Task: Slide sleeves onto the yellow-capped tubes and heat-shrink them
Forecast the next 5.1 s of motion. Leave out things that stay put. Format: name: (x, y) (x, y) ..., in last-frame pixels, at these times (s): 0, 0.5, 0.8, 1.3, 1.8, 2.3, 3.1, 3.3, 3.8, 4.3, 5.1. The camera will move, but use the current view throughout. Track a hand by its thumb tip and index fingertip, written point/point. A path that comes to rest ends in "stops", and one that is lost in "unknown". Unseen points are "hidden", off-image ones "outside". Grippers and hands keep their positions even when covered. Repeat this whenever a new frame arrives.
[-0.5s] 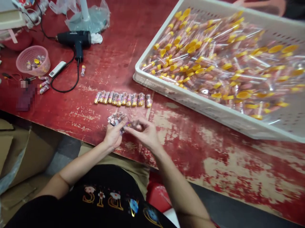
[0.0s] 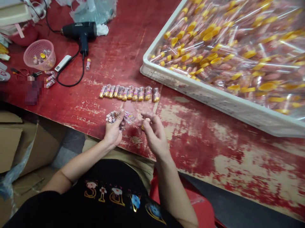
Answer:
bunch of printed shrink sleeves: (115, 118) (115, 118) (116, 117) (119, 120) (119, 122) (108, 120) (93, 94) (92, 93) (114, 111) (111, 119) (117, 118)
yellow-capped tube: (142, 124) (146, 132) (146, 132) (145, 129) (132, 124) (118, 115) (98, 90) (99, 89) (101, 87) stops
yellow-capped tube: hidden hidden hidden hidden hidden hidden hidden hidden (132, 111) (135, 119) (134, 123)
left hand: (127, 112)/(120, 118) (127, 110)/(122, 117) (127, 109)/(121, 116) (131, 113)/(126, 119) (132, 120)/(128, 126) (114, 113)/(115, 119) (96, 88)/(96, 90) (94, 88)/(94, 90) (122, 108)/(119, 107) (125, 112)/(118, 119) (133, 117)/(126, 116)
right hand: (141, 122)/(140, 117) (138, 133)/(141, 125) (141, 136)/(143, 127) (144, 134)/(147, 123) (137, 134)/(135, 124) (123, 119)/(120, 114) (157, 54)/(161, 58) (150, 52)/(166, 53) (121, 111)/(126, 112) (128, 115)/(131, 116) (137, 135)/(139, 120)

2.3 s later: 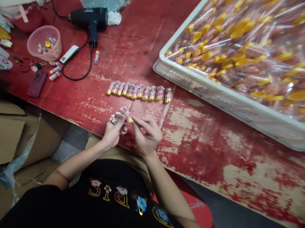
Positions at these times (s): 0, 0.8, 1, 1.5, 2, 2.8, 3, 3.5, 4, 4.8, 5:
bunch of printed shrink sleeves: (116, 120) (100, 90) (99, 88) (122, 109) (120, 118) (127, 118) (132, 119) (137, 123) (135, 121) (133, 120) (128, 119)
yellow-capped tube: (127, 115) (106, 86) (106, 84) (108, 82) stops
yellow-capped tube: hidden hidden hidden (146, 112) (149, 121) (148, 127) (148, 125) (151, 124) (151, 125) (172, 92) (171, 89)
left hand: (124, 113)/(123, 119) (103, 83)/(103, 85) (101, 83)/(101, 85) (132, 107)/(129, 106) (136, 112)/(126, 118) (147, 119)/(136, 116) (151, 123)/(140, 121) (159, 131)/(144, 126) (152, 121)/(143, 112) (143, 111)/(140, 107) (138, 110)/(134, 105)
right hand: (133, 120)/(130, 114) (175, 48)/(179, 52) (169, 45)/(187, 47) (132, 111)/(136, 112) (139, 116)/(141, 116) (147, 137)/(153, 122) (145, 137)/(153, 123) (154, 132)/(155, 128) (153, 132)/(153, 127) (174, 96)/(173, 94) (168, 100)/(168, 98)

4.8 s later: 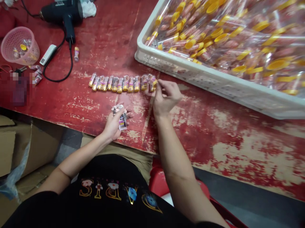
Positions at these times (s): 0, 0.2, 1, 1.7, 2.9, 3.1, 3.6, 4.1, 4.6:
bunch of printed shrink sleeves: (120, 116) (114, 115) (114, 114) (108, 108) (118, 115) (117, 113) (109, 111) (113, 106) (115, 108)
yellow-capped tube: hidden hidden (143, 116) (160, 102) (132, 117) (139, 105) (141, 76) stops
left hand: (127, 105)/(125, 102) (122, 105)/(119, 101) (131, 110)/(121, 107) (122, 99)/(115, 100) (138, 121)/(128, 108) (130, 108)/(127, 103) (119, 105)/(116, 105) (125, 98)/(120, 102) (126, 101)/(119, 103)
right hand: (156, 86)/(155, 84) (150, 91)/(151, 89) (132, 111)/(130, 114) (159, 104)/(170, 93) (138, 127)/(139, 122) (145, 106)/(145, 102) (200, 37)/(209, 34) (136, 101)/(138, 100) (182, 44)/(195, 41)

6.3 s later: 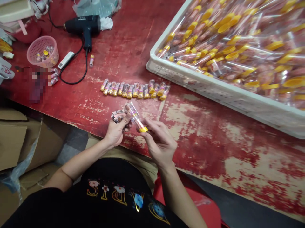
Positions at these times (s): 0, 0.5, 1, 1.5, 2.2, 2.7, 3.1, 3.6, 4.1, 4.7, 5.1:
bunch of printed shrink sleeves: (120, 117) (125, 121) (125, 114) (117, 108) (123, 107) (120, 114) (117, 113) (118, 114) (120, 115) (116, 116) (121, 107)
yellow-capped tube: (137, 118) (140, 119) (152, 85) (148, 82) stops
yellow-capped tube: hidden hidden hidden hidden (153, 111) (149, 119) (148, 130) (148, 130) (158, 132) (154, 124) (157, 121)
printed shrink sleeve: hidden hidden hidden hidden (136, 110) (133, 112) (128, 112) (131, 117) (137, 118) (136, 108) (140, 108)
left hand: (134, 113)/(128, 117) (144, 122)/(135, 112) (133, 108)/(129, 107) (124, 103)/(125, 102) (143, 106)/(129, 106) (138, 111)/(126, 114) (129, 106)/(123, 112) (133, 109)/(126, 114) (139, 114)/(129, 115) (132, 111)/(123, 116) (139, 110)/(128, 107)
right hand: (143, 133)/(145, 120) (145, 128)/(147, 121) (151, 95)/(149, 92) (236, 48)/(232, 49) (139, 103)/(138, 107) (136, 115)/(139, 114) (141, 129)/(148, 117) (141, 131)/(146, 123) (148, 124)/(146, 123) (144, 112)/(150, 114) (136, 109)/(135, 109)

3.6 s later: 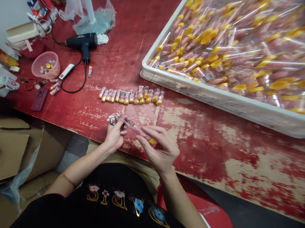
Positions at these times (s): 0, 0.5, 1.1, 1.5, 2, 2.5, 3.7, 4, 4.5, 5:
bunch of printed shrink sleeves: (115, 120) (118, 120) (114, 121) (118, 113) (128, 111) (126, 116) (127, 124) (125, 123) (112, 117) (115, 112)
yellow-capped tube: (142, 133) (152, 135) (150, 128) (151, 125) (152, 120) (162, 131) (140, 124) (137, 122) (132, 91) (132, 91)
printed shrink sleeve: (128, 122) (133, 123) (132, 114) (135, 113) (140, 113) (137, 117) (138, 121) (136, 120) hidden hidden
left hand: (128, 114)/(123, 119) (134, 119)/(126, 120) (128, 116)/(121, 121) (135, 115)/(125, 113) (147, 115)/(133, 114) (137, 110)/(129, 114) (145, 125)/(135, 126) (143, 124)/(133, 125) (121, 112)/(119, 112) (124, 107)/(121, 109)
right hand: (138, 135)/(140, 127) (143, 128)/(142, 127) (140, 117)/(146, 118) (133, 114)/(132, 114) (137, 118)/(140, 119) (161, 127)/(156, 121) (145, 132)/(146, 125) (144, 131)/(143, 124) (160, 80)/(155, 77) (177, 58)/(185, 59)

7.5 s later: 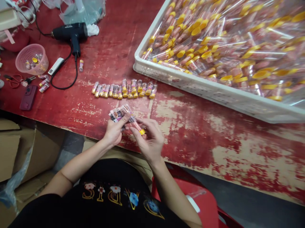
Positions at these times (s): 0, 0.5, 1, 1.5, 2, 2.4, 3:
bunch of printed shrink sleeves: (117, 115) (136, 114) (168, 124) (161, 125) (132, 112) (122, 115) (132, 118)
yellow-capped tube: (136, 125) (147, 118) (177, 133) (172, 130) (147, 85) stops
left hand: (132, 112)/(126, 113) (155, 118)/(145, 115) (190, 138)/(177, 129) (178, 127)/(168, 125) (140, 110)/(139, 108) (129, 109)/(128, 112) (147, 115)/(138, 115)
right hand: (135, 130)/(137, 120) (155, 127)/(157, 120) (183, 145)/(191, 140) (177, 138)/(179, 134) (164, 79)/(163, 75) (187, 59)/(193, 58) (147, 120)/(147, 120)

